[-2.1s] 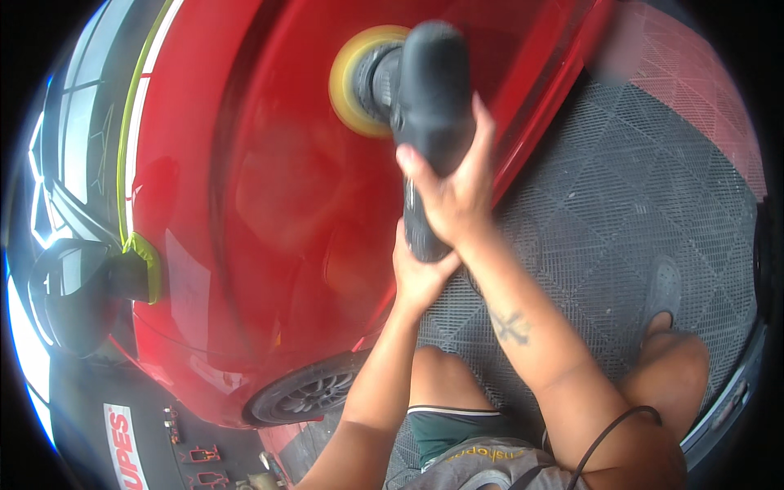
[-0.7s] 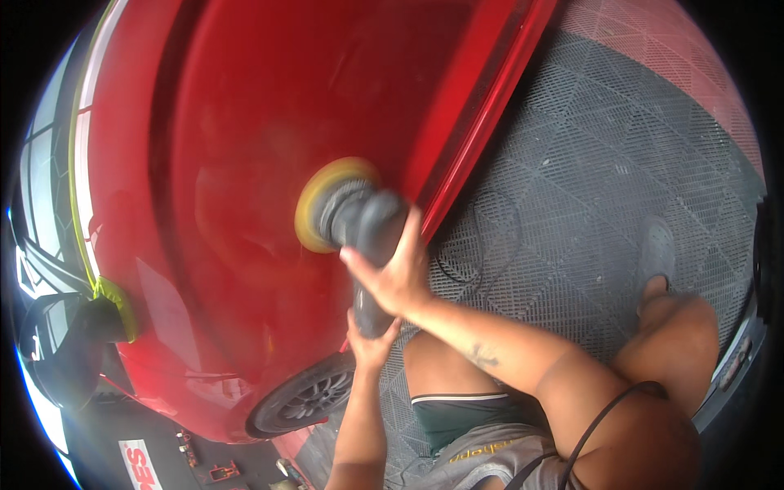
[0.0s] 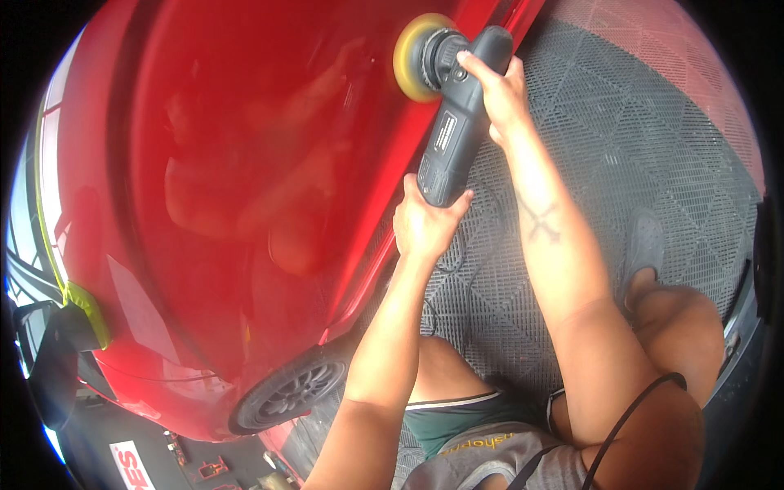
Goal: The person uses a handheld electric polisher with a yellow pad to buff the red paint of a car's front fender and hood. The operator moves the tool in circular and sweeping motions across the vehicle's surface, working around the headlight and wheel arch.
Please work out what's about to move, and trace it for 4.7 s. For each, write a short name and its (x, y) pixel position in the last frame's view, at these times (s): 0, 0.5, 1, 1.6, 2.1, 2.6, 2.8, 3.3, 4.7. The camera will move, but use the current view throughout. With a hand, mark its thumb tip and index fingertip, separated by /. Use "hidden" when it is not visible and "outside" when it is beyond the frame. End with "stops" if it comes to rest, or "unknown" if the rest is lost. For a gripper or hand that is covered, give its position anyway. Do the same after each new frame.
dark grey electric polisher with yellow pad: (456, 104) (380, 244) (399, 231) (463, 145) (395, 268) (433, 181) (382, 235) (353, 301) (399, 201)
left hand: (467, 199)/(416, 188) (398, 326)/(364, 312) (415, 309)/(381, 290) (459, 237)/(413, 225) (392, 341)/(355, 326) (437, 270)/(393, 258) (401, 315)/(364, 302) (363, 364)/(335, 352) (425, 290)/(384, 276)
right hand: (457, 58)/(480, 60) (369, 245)/(413, 213) (394, 217)/(434, 191) (473, 119)/(485, 112) (402, 261)/(421, 234) (445, 156)/(459, 138) (382, 232)/(409, 195) (347, 311)/(381, 273) (391, 183)/(431, 155)

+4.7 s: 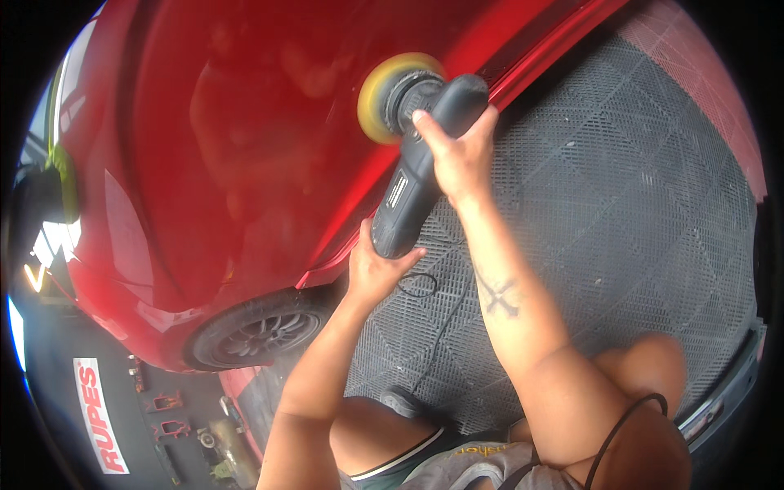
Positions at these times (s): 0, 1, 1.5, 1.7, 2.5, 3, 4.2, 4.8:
dark grey electric polisher with yellow pad: (419, 141) (277, 288) (320, 192) (313, 163) (222, 254) (193, 188) (427, 135) (381, 223)
left hand: (422, 251)/(381, 225) (310, 346)/(285, 321) (339, 285)/(310, 259) (350, 262)/(310, 228) (319, 318)/(295, 287) (317, 269)/(283, 238) (427, 233)/(392, 207) (361, 299)/(331, 271)
right hand: (415, 112)/(466, 102) (261, 327)/(290, 279) (308, 192)/(383, 131) (293, 135)/(371, 61) (226, 326)/(207, 286) (175, 243)/(143, 155) (425, 115)/(475, 101) (389, 222)/(417, 201)

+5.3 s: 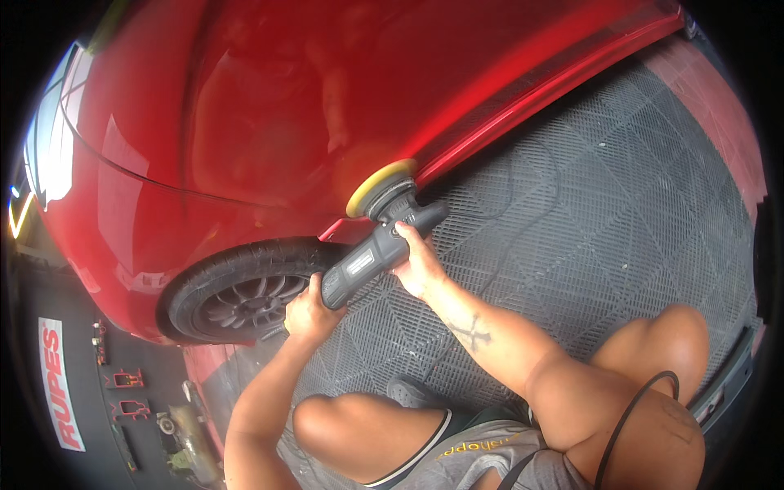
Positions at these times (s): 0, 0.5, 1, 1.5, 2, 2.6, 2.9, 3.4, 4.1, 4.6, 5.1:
dark grey electric polisher with yellow pad: (382, 235) (367, 246) (401, 212) (553, 91) (491, 112) (396, 244) (352, 282) (359, 268) (322, 288) (324, 279) (335, 276)
left hand: (344, 307)/(319, 275) (326, 317)/(303, 285) (364, 289)/(333, 256) (522, 174)/(482, 134) (465, 213)/(419, 176) (357, 320)/(336, 275) (317, 344)/(298, 305) (320, 324)/(308, 287) (276, 343)/(267, 307) (277, 339)/(268, 303) (288, 339)/(281, 301)
right hand: (397, 226)/(404, 214) (382, 240)/(384, 229) (421, 200)/(432, 187) (577, 73)/(567, 77) (528, 81)/(521, 73) (412, 237)/(433, 215) (365, 274)/(381, 257) (376, 254)/(393, 242) (331, 279)/(354, 265) (335, 271)/(358, 255) (345, 266)/(364, 254)

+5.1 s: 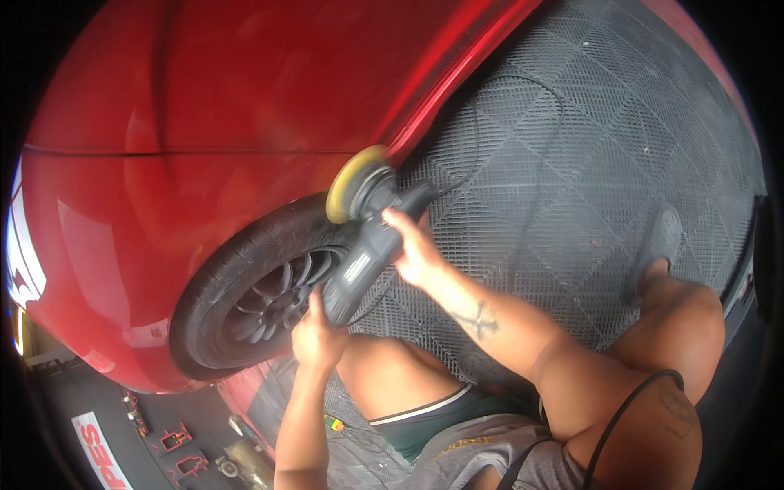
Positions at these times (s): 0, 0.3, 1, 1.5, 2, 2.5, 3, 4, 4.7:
dark grey electric polisher with yellow pad: (371, 233) (373, 237) (483, 99) (419, 193) (378, 241) (355, 240) (333, 236) (251, 255) (283, 250)
left hand: (337, 327)/(315, 286) (337, 325)/(316, 287) (447, 183)/(430, 147) (384, 275)/(367, 238) (339, 317)/(325, 281) (327, 334)/(302, 294) (314, 330)/(285, 299) (336, 324)/(293, 307) (328, 325)/(293, 305)
right hand: (384, 213)/(396, 199) (386, 215)/(399, 198) (504, 70)/(490, 77) (439, 165)/(440, 159) (395, 221)/(395, 210) (363, 231)/(382, 205) (327, 233)/(359, 201) (228, 335)/(236, 225) (253, 314)/(281, 228)

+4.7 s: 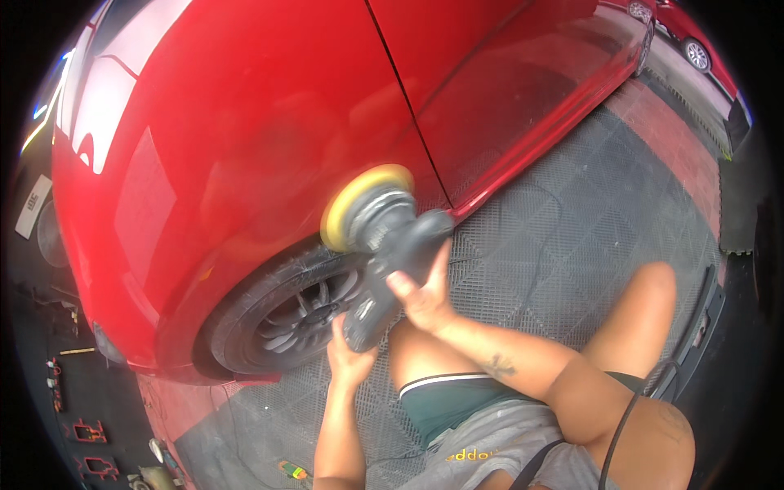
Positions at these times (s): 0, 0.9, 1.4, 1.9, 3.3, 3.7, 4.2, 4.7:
dark grey electric polisher with yellow pad: (386, 251) (464, 89) (317, 141) (353, 81) (142, 185) (98, 170) (80, 205) (177, 55)
left hand: (374, 338)/(348, 313) (470, 236)/(430, 205) (446, 257)/(399, 241) (460, 245)/(396, 217) (163, 133)/(49, 158) unknown
right hand: (386, 276)/(417, 226) (465, 86)/(524, 45) (319, 214)/(361, 41) (320, 137)/outside (385, 366)/(360, 321) (305, 345)/(245, 248) (249, 330)/(205, 246) (369, 305)/(315, 262)

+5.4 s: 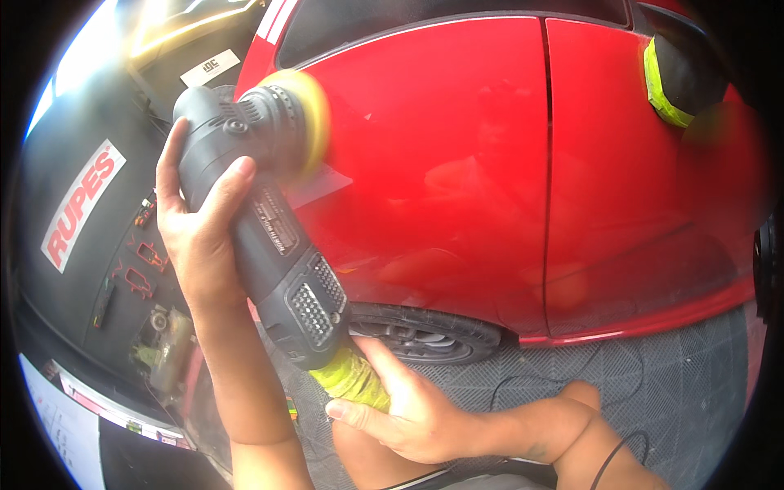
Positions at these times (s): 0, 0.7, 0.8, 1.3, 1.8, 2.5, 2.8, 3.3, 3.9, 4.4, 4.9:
dark grey electric polisher with yellow pad: (260, 208) (284, 213) (314, 201) (476, 179) (416, 214) (521, 234) (438, 258) (295, 276) (388, 249) (294, 255) (289, 234)
left hand: (248, 160)/(196, 125) (264, 167)/(204, 118) (310, 165)/(225, 98) (556, 151)/outside (481, 215)/(338, 75) (578, 302)/(517, 229) (493, 316)/(384, 274) (307, 298)/(226, 273) (340, 382)/(303, 310) (319, 344)/(330, 317) (347, 349)/(360, 297)
right hand: (329, 405)/(337, 334) (352, 423)/(357, 350) (373, 427)/(381, 355) (448, 444)/(455, 368) (447, 430)/(449, 366) (502, 385)/(527, 342) (472, 386)/(489, 344) (370, 377)/(395, 323) (367, 356)/(421, 332) (324, 363)/(349, 327) (269, 250)/(267, 169)

